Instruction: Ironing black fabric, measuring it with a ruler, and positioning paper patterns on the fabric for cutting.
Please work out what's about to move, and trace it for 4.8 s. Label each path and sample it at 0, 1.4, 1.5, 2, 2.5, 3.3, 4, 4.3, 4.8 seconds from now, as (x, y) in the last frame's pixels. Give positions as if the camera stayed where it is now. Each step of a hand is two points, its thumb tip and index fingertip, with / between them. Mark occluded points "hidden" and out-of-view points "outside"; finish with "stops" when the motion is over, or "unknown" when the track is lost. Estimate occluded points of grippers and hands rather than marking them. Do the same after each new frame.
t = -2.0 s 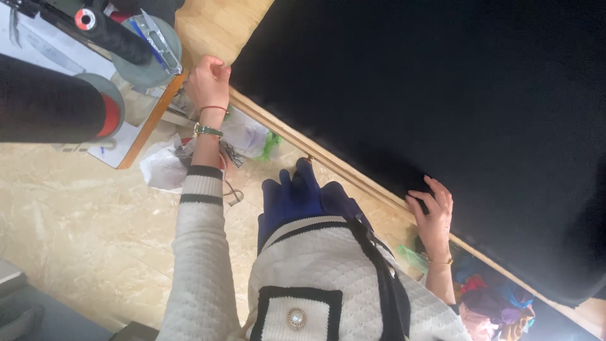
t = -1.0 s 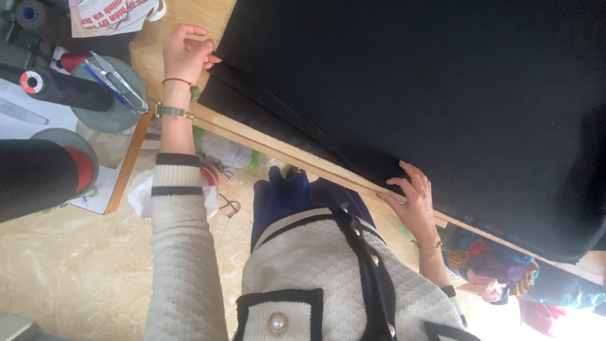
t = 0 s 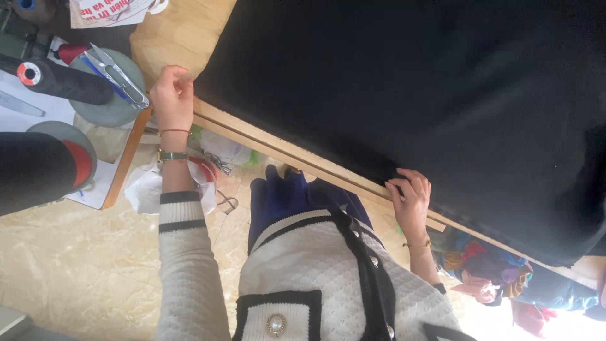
black fabric: (417, 76) (437, 79) (444, 87) (479, 98) (516, 95) (497, 83) (434, 82) (436, 80) (448, 85)
left hand: (188, 80)/(185, 72) (340, 128)/(339, 96) (354, 135)/(355, 103) (450, 225)/(472, 202) (482, 201)/(500, 173) (485, 191)/(494, 181) (486, 185)/(495, 175) stops
right hand: (389, 183)/(391, 184) (485, 231)/(501, 234) (500, 244)/(510, 245) (513, 201)/(540, 197) outside outside outside outside outside

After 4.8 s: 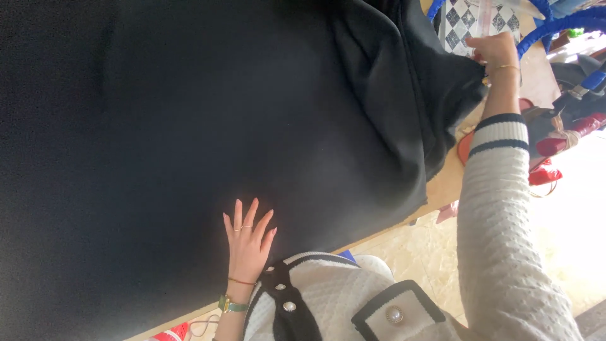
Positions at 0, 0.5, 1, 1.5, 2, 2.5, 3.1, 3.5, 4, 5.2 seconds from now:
black fabric: (218, 137) (218, 140) (204, 131) stops
long clear plastic ruler: (486, 17) (469, 45) (477, 38) (387, 168) (230, 147) (75, 173) outside outside (27, 110) (325, 125)
left hand: (273, 228)/(273, 213) (274, 230)/(274, 215) (277, 240)/(275, 223) (277, 250)/(273, 229) (188, 275)/(171, 253) (37, 332)/(2, 329) outside outside outside outside
right hand: (464, 40)/(476, 43) (455, 98)/(477, 61) (470, 73)/(465, 74) (350, 253)/(343, 245) (258, 260)/(261, 233) (154, 236)/(143, 204) (19, 277)/outside (167, 228)/(147, 221) (158, 125)/(142, 118) (366, 209)/(363, 191)

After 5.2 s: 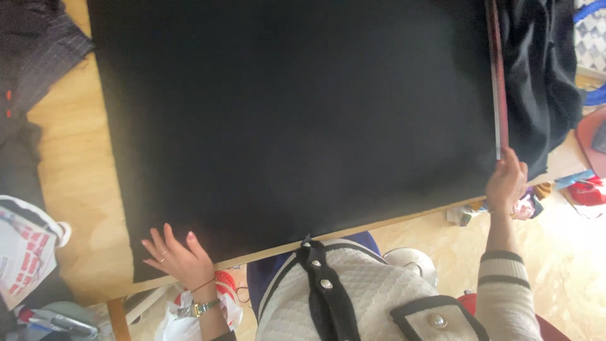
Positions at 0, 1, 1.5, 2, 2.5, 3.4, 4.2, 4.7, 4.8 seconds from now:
black fabric: (317, 99) (317, 99) (317, 99) (317, 99) (299, 119) (278, 145) (281, 149) (289, 140) (289, 141)
long clear plastic ruler: (497, 71) (371, 49) (260, 115) (245, 161) (238, 158) (250, 159) (248, 162) (262, 162) (263, 161)
left hand: (188, 234)/(170, 225) (314, 201)/(292, 185) (238, 235)/(213, 234) (155, 248)/(134, 254) (145, 246)/(138, 251) (147, 249)/(135, 258) (118, 221)/(125, 228) (134, 243)/(136, 250) (135, 244)/(135, 251)
right hand: (503, 162)/(502, 145) (449, 130)/(445, 116) (381, 145)/(368, 136) (356, 172)/(344, 168) (347, 172)/(340, 169) (339, 169)/(334, 171) (329, 184)/(332, 178) (340, 182)/(340, 177) (340, 180)/(341, 176)

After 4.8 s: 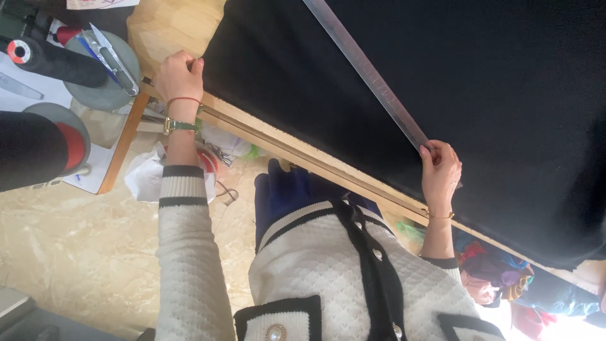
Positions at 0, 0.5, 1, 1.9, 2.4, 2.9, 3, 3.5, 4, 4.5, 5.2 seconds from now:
black fabric: (431, 71) (432, 67) (433, 66) (446, 57) stops
long clear plastic ruler: (372, 78) (344, 79) (338, 128) (346, 92) (345, 96) (337, 100) (333, 104) (334, 98) (430, 14) (412, 64) outside
left hand: (202, 59)/(197, 65) (200, 67)/(191, 65) (198, 66)/(193, 71) (244, 82)/(232, 67) (278, 87)/(259, 64) (289, 86)/(262, 63) (290, 87)/(261, 66) (283, 85)/(250, 66) (284, 85)/(250, 66) (284, 84)/(251, 67) (289, 81)/(254, 66)
right hand: (425, 147)/(428, 145) (429, 154)/(431, 156) (431, 181)/(433, 181) (441, 154)/(444, 156) (443, 157)/(445, 160) (429, 154)/(433, 156) (425, 153)/(430, 155) (425, 151)/(429, 153) (498, 88)/(505, 93) (500, 111)/(504, 115) outside

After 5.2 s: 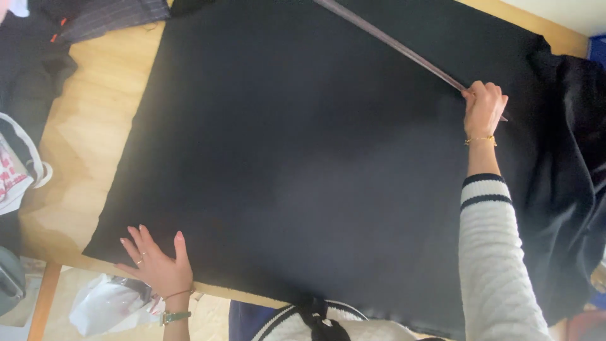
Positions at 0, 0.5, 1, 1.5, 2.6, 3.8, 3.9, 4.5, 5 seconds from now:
black fabric: (336, 152) (336, 152) (336, 152) (336, 152) (336, 152) (362, 197) (362, 197) (360, 203) (353, 209)
long clear plastic ruler: (402, 49) (309, 61) (369, 87) (531, 178) (440, 252) (429, 265) (428, 261) (441, 270) (435, 270)
left hand: (177, 234)/(141, 226) (178, 232)/(142, 226) (176, 235)/(141, 227) (173, 239)/(140, 231) (296, 295)/(296, 265) (354, 299)/(359, 296) (357, 302)/(362, 299) (367, 309)/(368, 305) (366, 315)/(368, 311)
right hand: (466, 90)/(470, 97) (399, 88)/(401, 93) (427, 147)/(428, 155) (519, 246)/(519, 255) (422, 335)/(423, 336) outside outside outside outside

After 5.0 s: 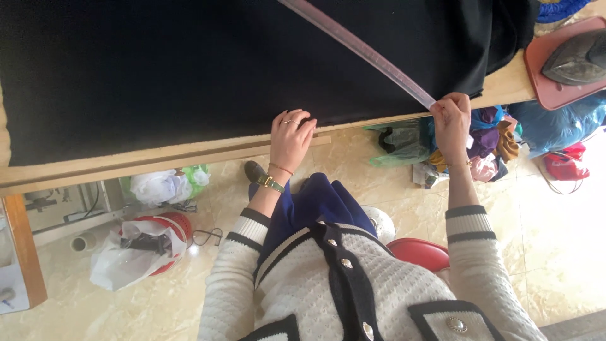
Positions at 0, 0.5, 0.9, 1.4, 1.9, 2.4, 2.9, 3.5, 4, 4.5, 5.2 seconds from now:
black fabric: (270, 43) (262, 45) (258, 49) (263, 44) (253, 50) (251, 47) (247, 50) (228, 40) stops
long clear plastic ruler: (365, 52) (397, 40) (428, 4) outside outside outside outside (410, 15) (346, 38) (240, 4) outside
left hand: (315, 128)/(315, 124) (303, 141)/(308, 132) (107, 131)/(93, 123) (47, 142)/(1, 149) (52, 150)/(46, 160) (49, 153)/(39, 160) (43, 153)/(27, 158) (124, 107)/(95, 96) (127, 110)/(94, 99) (66, 115)/(30, 103) outside
right hand: (430, 106)/(436, 108) (420, 115)/(434, 114) (448, 84)/(456, 90) (469, 72)/(475, 75) (475, 73)/(472, 69) (472, 82)/(471, 78) (474, 88)/(467, 85) (413, 87)/(424, 99) (366, 111)/(369, 117) (265, 92)/(267, 91) (92, 90)/(74, 60)

